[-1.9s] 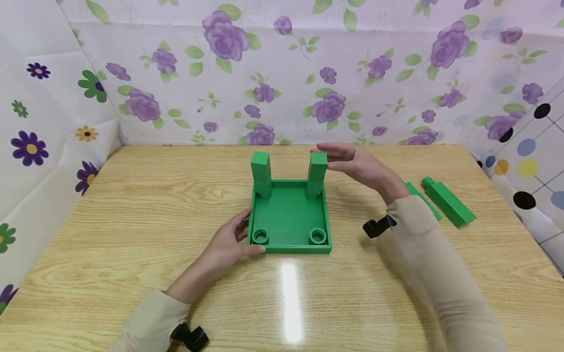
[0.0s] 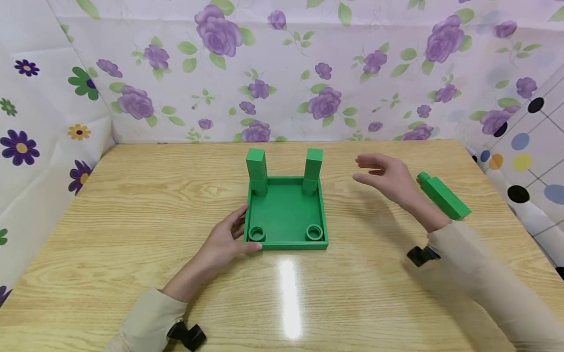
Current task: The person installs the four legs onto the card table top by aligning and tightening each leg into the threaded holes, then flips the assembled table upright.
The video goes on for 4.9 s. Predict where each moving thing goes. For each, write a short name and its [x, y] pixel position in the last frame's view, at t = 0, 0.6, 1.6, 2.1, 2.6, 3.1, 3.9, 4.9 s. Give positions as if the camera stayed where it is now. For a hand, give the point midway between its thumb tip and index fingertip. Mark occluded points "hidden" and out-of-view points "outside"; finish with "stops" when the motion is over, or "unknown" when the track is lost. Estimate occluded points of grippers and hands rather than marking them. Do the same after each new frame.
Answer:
green table leg: [414, 196] [414, 196] [412, 194] [404, 186] [389, 178] [360, 179] [289, 196] [252, 218]
right hand: [350, 166] [402, 187] [414, 207] [409, 195] [404, 177] [370, 161] [285, 171] [244, 203]

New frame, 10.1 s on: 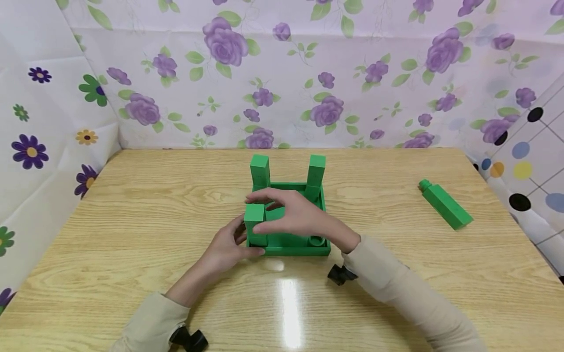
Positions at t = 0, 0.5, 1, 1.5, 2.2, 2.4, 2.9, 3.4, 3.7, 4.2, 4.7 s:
right hand: [248, 213] [250, 212] [250, 217] [248, 216] [247, 218] [247, 219] [249, 217] [249, 216] [252, 216] [340, 187] [429, 189]

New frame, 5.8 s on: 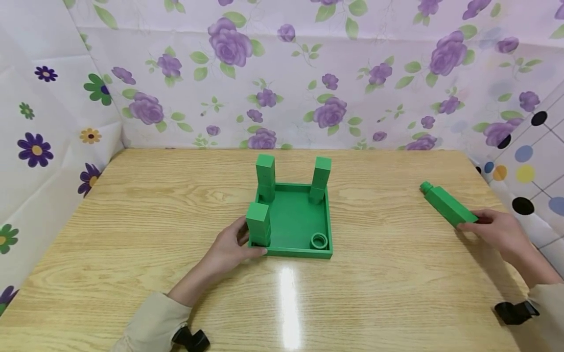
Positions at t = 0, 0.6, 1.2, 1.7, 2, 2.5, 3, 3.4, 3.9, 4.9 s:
green table leg: [449, 205] [445, 191] [410, 192] [363, 204] [343, 210] [328, 223] stops
right hand: [455, 217] [457, 188] [418, 176] [361, 183] [338, 189] [321, 207] [319, 211] [319, 210] [316, 216] [317, 214]

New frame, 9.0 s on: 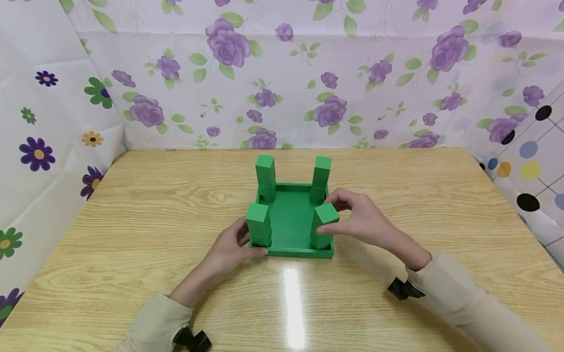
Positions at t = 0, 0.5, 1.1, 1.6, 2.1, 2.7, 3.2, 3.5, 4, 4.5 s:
right hand: [317, 220] [314, 220] [320, 216] [318, 218] [318, 219] [318, 220] [325, 221] [331, 228] [321, 233] [319, 236]

